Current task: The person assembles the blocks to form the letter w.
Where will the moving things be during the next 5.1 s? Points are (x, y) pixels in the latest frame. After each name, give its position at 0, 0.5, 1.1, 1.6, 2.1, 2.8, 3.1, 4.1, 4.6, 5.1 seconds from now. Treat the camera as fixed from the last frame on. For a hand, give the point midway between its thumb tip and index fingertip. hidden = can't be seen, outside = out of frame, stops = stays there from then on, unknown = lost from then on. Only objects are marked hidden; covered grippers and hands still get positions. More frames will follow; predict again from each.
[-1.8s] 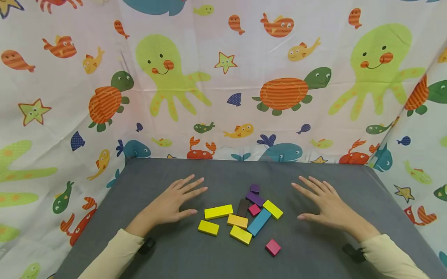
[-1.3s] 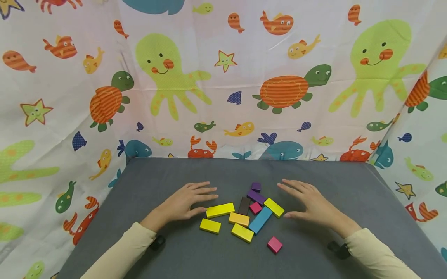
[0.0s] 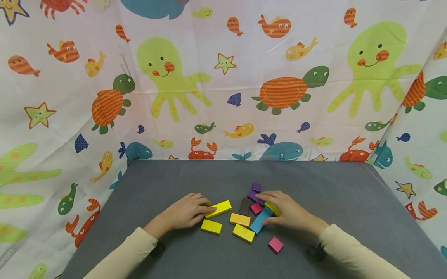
long yellow block: (219, 209) (210, 209) (205, 216) (204, 221) (205, 227) (209, 231) stops
short yellow block: (273, 208) (274, 207) (275, 207) (275, 208) (275, 208) (276, 210) (276, 209) (250, 200) (236, 199) (219, 200)
short yellow block: (212, 227) (211, 228) (213, 231) (215, 232) (216, 233) (220, 233) (223, 230) stops
left hand: (213, 212) (207, 213) (203, 221) (202, 228) (204, 235) (209, 236) (211, 238) (209, 239) stops
right hand: (260, 207) (262, 199) (276, 207) (276, 206) (275, 206) (278, 208) (277, 207) (251, 198) (235, 198) (220, 199)

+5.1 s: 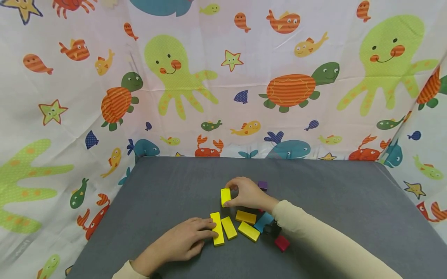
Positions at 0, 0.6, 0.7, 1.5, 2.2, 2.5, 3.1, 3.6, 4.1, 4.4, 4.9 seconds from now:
short yellow block: (226, 198) (215, 202) stops
right hand: (226, 196) (216, 200) (215, 201) (215, 203) (214, 203) (215, 202) (214, 202) (215, 202) (230, 200) (260, 218) (281, 239)

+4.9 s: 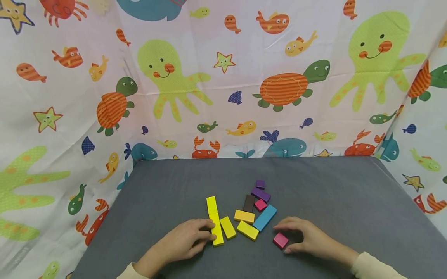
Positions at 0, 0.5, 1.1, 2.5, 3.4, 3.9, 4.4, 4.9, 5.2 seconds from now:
pink square block: (281, 240) (280, 242) (279, 242) (244, 247) (225, 252) stops
right hand: (279, 236) (281, 237) (280, 237) (247, 245) (229, 252) (227, 252) (226, 252) (229, 249) (235, 241)

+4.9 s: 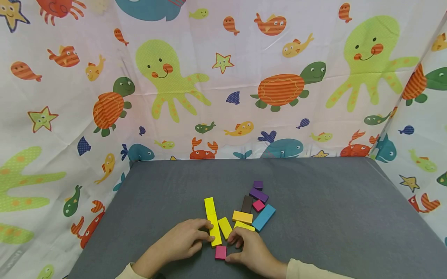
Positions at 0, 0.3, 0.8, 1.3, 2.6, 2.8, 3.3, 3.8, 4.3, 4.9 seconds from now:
short yellow block: (226, 228) (226, 228) (226, 228) (225, 228) (240, 231) (235, 234) (232, 234) stops
short yellow block: (244, 226) (244, 226) (244, 226) (244, 226) (253, 229) (255, 233) stops
long blue block: (264, 217) (266, 214) (271, 208) (271, 209) (283, 216) stops
dark brown block: (247, 203) (247, 203) (247, 203) (247, 203) (265, 206) stops
pink square block: (258, 205) (258, 205) (258, 205) (258, 205) (273, 202) stops
right hand: (228, 249) (233, 241) (229, 221) (227, 224) (242, 231) (237, 234) (234, 235) stops

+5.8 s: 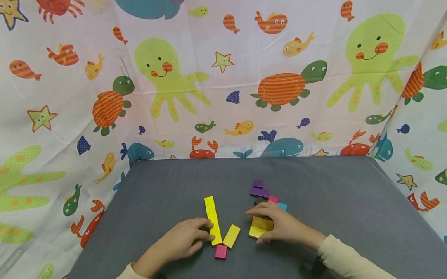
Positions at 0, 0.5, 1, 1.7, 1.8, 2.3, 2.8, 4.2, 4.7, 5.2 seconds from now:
short yellow block: (258, 232) (258, 232) (259, 234) (262, 236) (263, 237) (260, 233) (254, 223) (249, 220) (249, 220) (247, 216)
right hand: (252, 225) (261, 230) (259, 232) (260, 235) (261, 235) (260, 231) (253, 222) (251, 217) stops

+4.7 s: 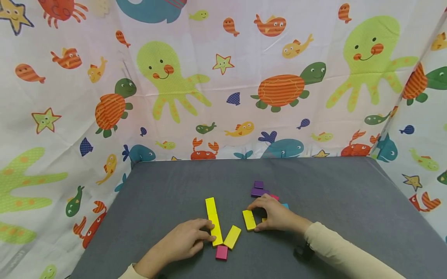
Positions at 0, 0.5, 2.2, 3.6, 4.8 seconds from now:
right hand: (251, 218) (250, 216) (243, 219) (264, 179) (263, 185)

